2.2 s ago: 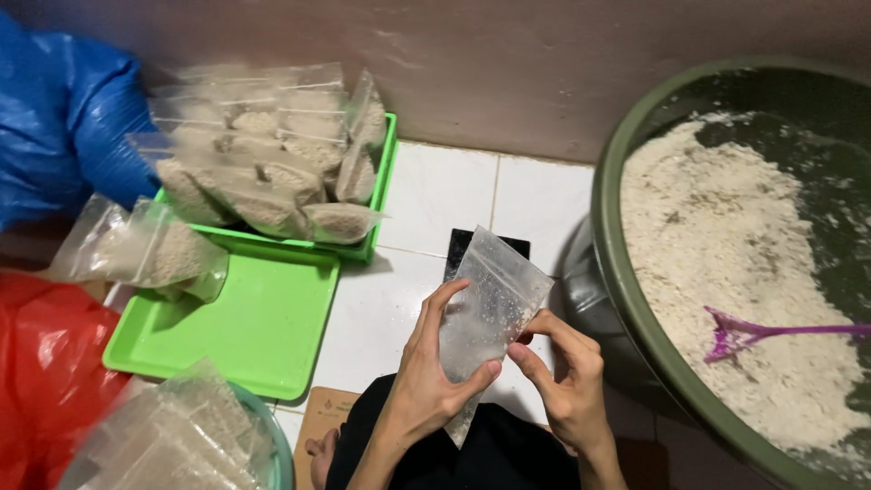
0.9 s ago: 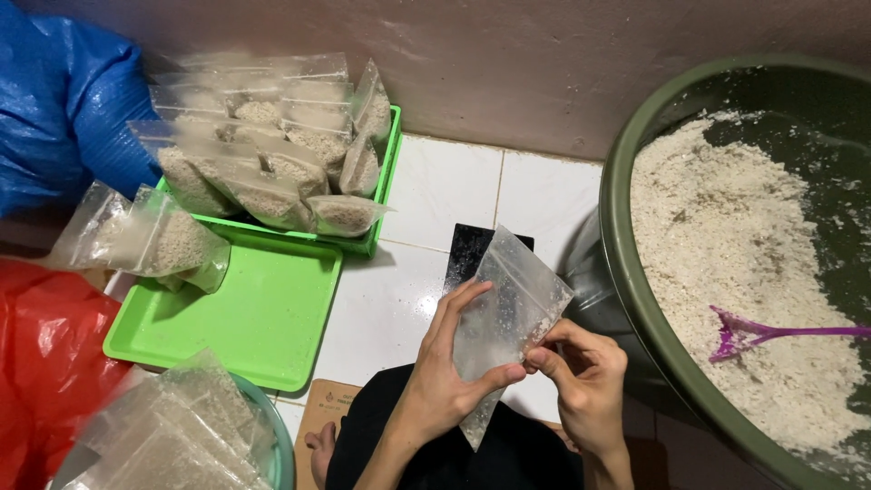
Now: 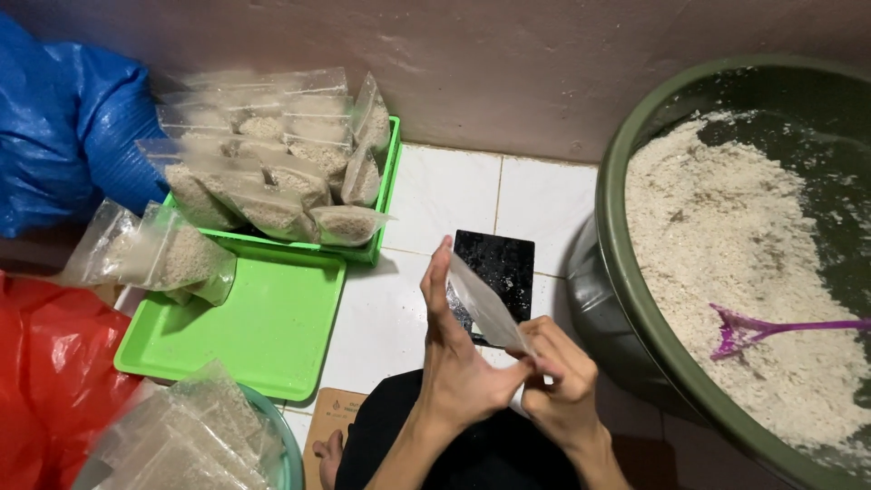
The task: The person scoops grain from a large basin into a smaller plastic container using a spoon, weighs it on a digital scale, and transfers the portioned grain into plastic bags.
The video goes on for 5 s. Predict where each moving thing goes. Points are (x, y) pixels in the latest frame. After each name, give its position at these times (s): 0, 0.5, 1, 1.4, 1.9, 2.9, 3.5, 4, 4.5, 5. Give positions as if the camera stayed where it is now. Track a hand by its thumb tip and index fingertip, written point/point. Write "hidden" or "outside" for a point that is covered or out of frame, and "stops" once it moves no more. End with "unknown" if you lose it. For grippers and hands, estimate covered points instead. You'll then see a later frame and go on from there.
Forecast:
clear plastic zip bag: (487, 310) (616, 206) (860, 153) (816, 178) (830, 183) (802, 188) (791, 169) (804, 172) (804, 188) (808, 183)
purple plastic spoon: (773, 328) (773, 328) (750, 337) (755, 334) outside outside (759, 259) outside outside outside
left hand: (556, 365)/(436, 254) (657, 248)/(595, 122) outside (839, 237)/(852, 105) (818, 239)/(859, 112) (779, 239)/(810, 130) (770, 214)/(802, 110) (809, 221)/(807, 120) (817, 239)/(809, 129) (797, 234)/(805, 129)
right hand: (538, 367)/(519, 350) (760, 315)/(783, 286) (758, 343)/(768, 358) (737, 343)/(764, 355) outside outside (759, 273)/(774, 278) outside outside outside

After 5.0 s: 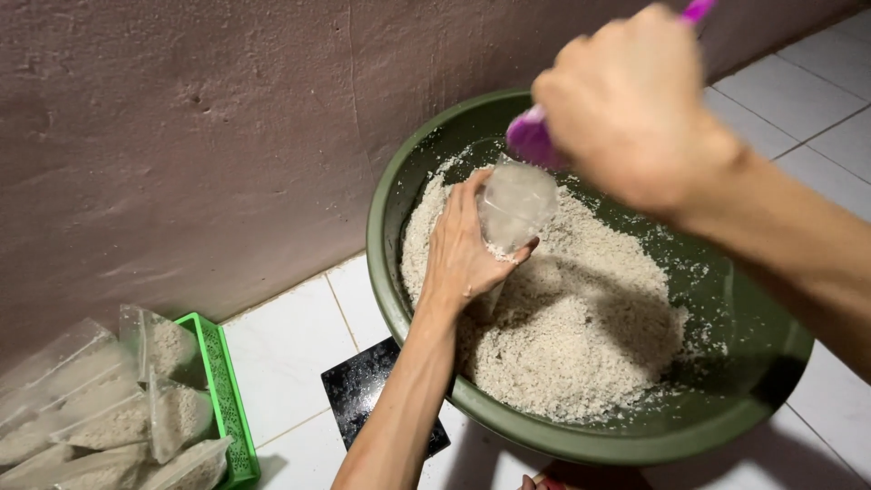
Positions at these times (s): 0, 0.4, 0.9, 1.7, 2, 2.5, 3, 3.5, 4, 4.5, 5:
clear plastic zip bag: (516, 210) (503, 200) (500, 195) (513, 210) (507, 219) (501, 205) (488, 195) (477, 195) (482, 193) (496, 194) (497, 199)
purple plastic spoon: (551, 125) (556, 169) (538, 223) (631, 126) (564, 164) (600, 121) (566, 185) (545, 190) (577, 187) (564, 212) (583, 199)
left hand: (537, 250)/(487, 173) (517, 237)/(473, 164) (512, 230)/(469, 161) (530, 248)/(483, 177) (531, 245)/(483, 175) (518, 235)/(470, 177) (506, 228)/(456, 163) (501, 223)/(439, 162) (497, 225)/(451, 162) (509, 231)/(470, 168) (509, 230)/(470, 167)
right hand: (568, 111)/(602, 138) (574, 165)/(577, 169) (542, 227)/(562, 231) (626, 113)/(694, 134) (558, 146)/(596, 151) (612, 99)/(660, 131) (583, 200)/(590, 200) (527, 212)/(535, 202) (598, 195)/(601, 191) (583, 229)/(589, 225) (605, 205)/(606, 204)

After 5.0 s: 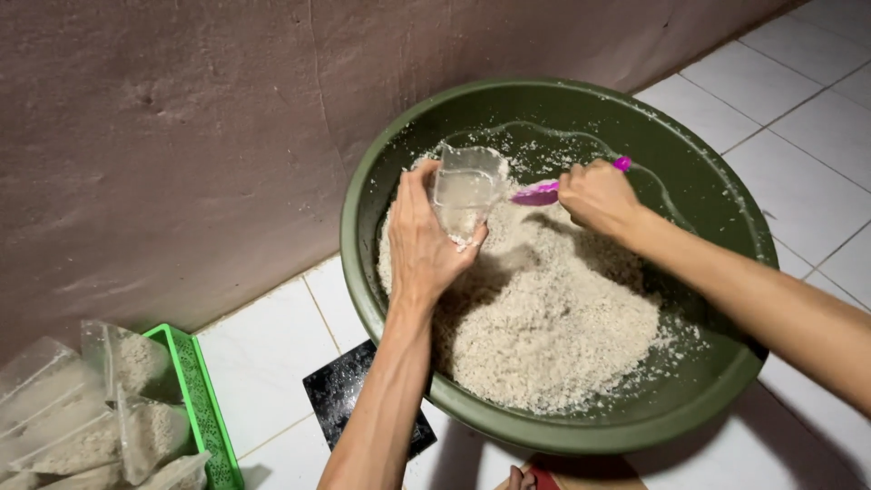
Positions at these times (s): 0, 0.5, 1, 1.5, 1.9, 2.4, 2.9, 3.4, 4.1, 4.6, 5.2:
purple plastic spoon: (555, 189) (558, 215) (577, 219) (655, 241) (584, 265) (574, 268) (598, 125) (496, 138) (545, 302) (619, 203) (533, 131)
right hand: (577, 194)/(579, 193) (579, 227)/(586, 221) (614, 224)/(613, 227) (622, 265)/(633, 259) (609, 261)/(624, 250) (589, 264)/(606, 279) (604, 121)/(635, 142) (531, 124)/(551, 146) (559, 304)/(584, 309) (629, 194)/(644, 222) (534, 119)/(576, 108)

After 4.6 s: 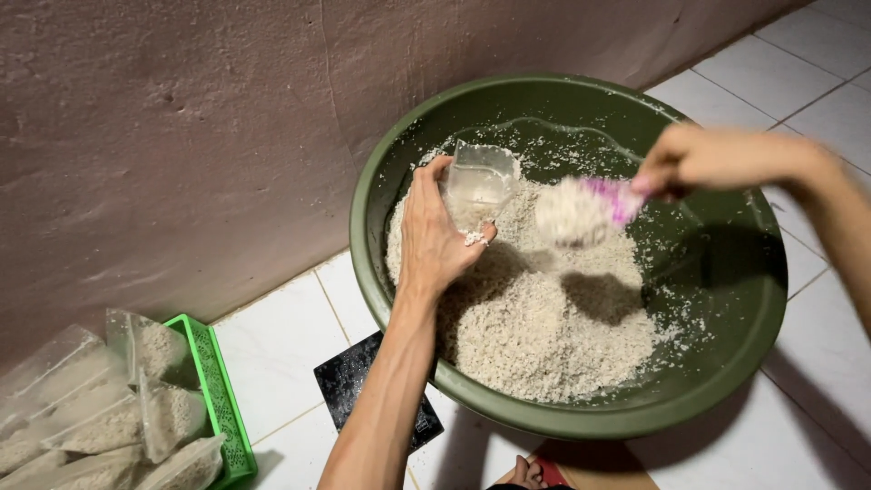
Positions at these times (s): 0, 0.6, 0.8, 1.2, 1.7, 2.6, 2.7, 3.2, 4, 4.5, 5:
purple plastic spoon: (626, 197) (537, 126) (515, 135) (580, 181) (555, 269) (607, 174) (611, 167) (569, 247) (547, 118) (607, 184) (567, 261)
right hand: (635, 189)/(651, 217) (539, 114)/(582, 103) (557, 113)/(585, 141) (605, 180)/(631, 191) (571, 265)/(582, 257) (620, 171)/(655, 187) (620, 164)/(660, 179) (579, 247)/(608, 245) (562, 112)/(606, 133) (629, 184)/(655, 196) (505, 265)/(506, 219)

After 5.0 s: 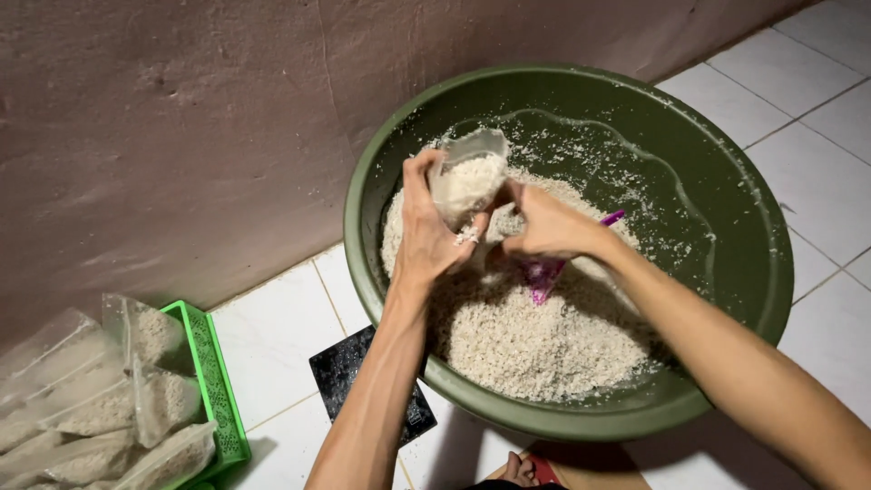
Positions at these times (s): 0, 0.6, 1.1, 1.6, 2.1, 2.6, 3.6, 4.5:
clear plastic zip bag: (468, 181) (482, 167) (516, 133) (488, 167) (490, 173) (498, 172) (522, 150) (525, 152)
left hand: (486, 213)/(444, 154) (496, 192)/(426, 134) (469, 249)/(465, 202) (473, 183)/(461, 193) (468, 181)/(453, 201) (435, 186)/(418, 197) (447, 225)/(478, 167) (463, 239)/(489, 199)
right hand: (499, 262)/(502, 214) (471, 232)/(492, 161) (519, 189)/(539, 127) (537, 190)/(517, 138) (538, 179)/(508, 149) (538, 171)/(519, 148) (565, 143)/(553, 122) (581, 143)/(558, 125)

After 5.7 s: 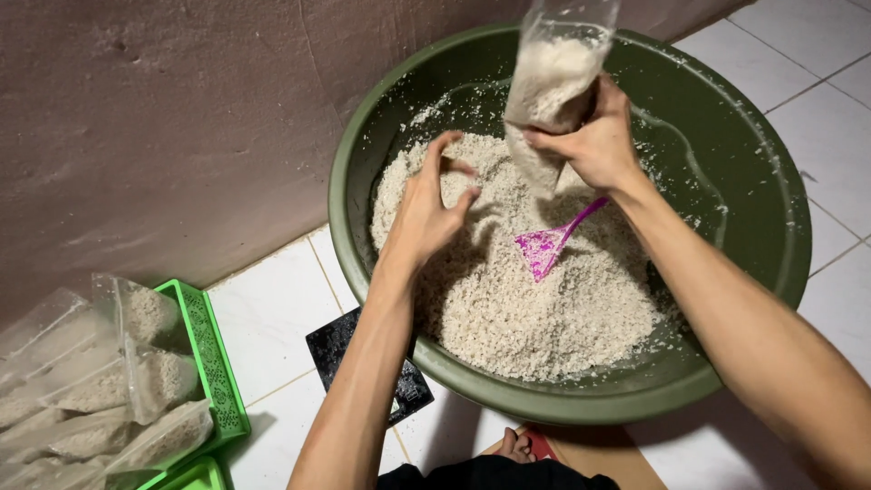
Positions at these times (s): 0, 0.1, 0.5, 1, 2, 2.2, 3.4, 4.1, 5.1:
clear plastic zip bag: (554, 84) (544, 88) (521, 122) (512, 128) (525, 126) (482, 166) (533, 100) (580, 77) (587, 70)
left hand: (475, 192)/(464, 141) (475, 186)/(463, 135) (491, 177)/(478, 135) (523, 212)/(468, 129) (424, 145)/(427, 127) (412, 161)/(416, 163) (430, 166)/(423, 120) (470, 168)/(464, 168) (486, 198)/(508, 146)
right hand: (529, 146)/(576, 69) (526, 152)/(553, 80) (514, 188)/(510, 149) (492, 179)/(502, 120) (484, 172)/(509, 121) (476, 214)/(492, 167) (492, 142)/(546, 99) (538, 102)/(622, 73) (582, 78)/(583, 89)

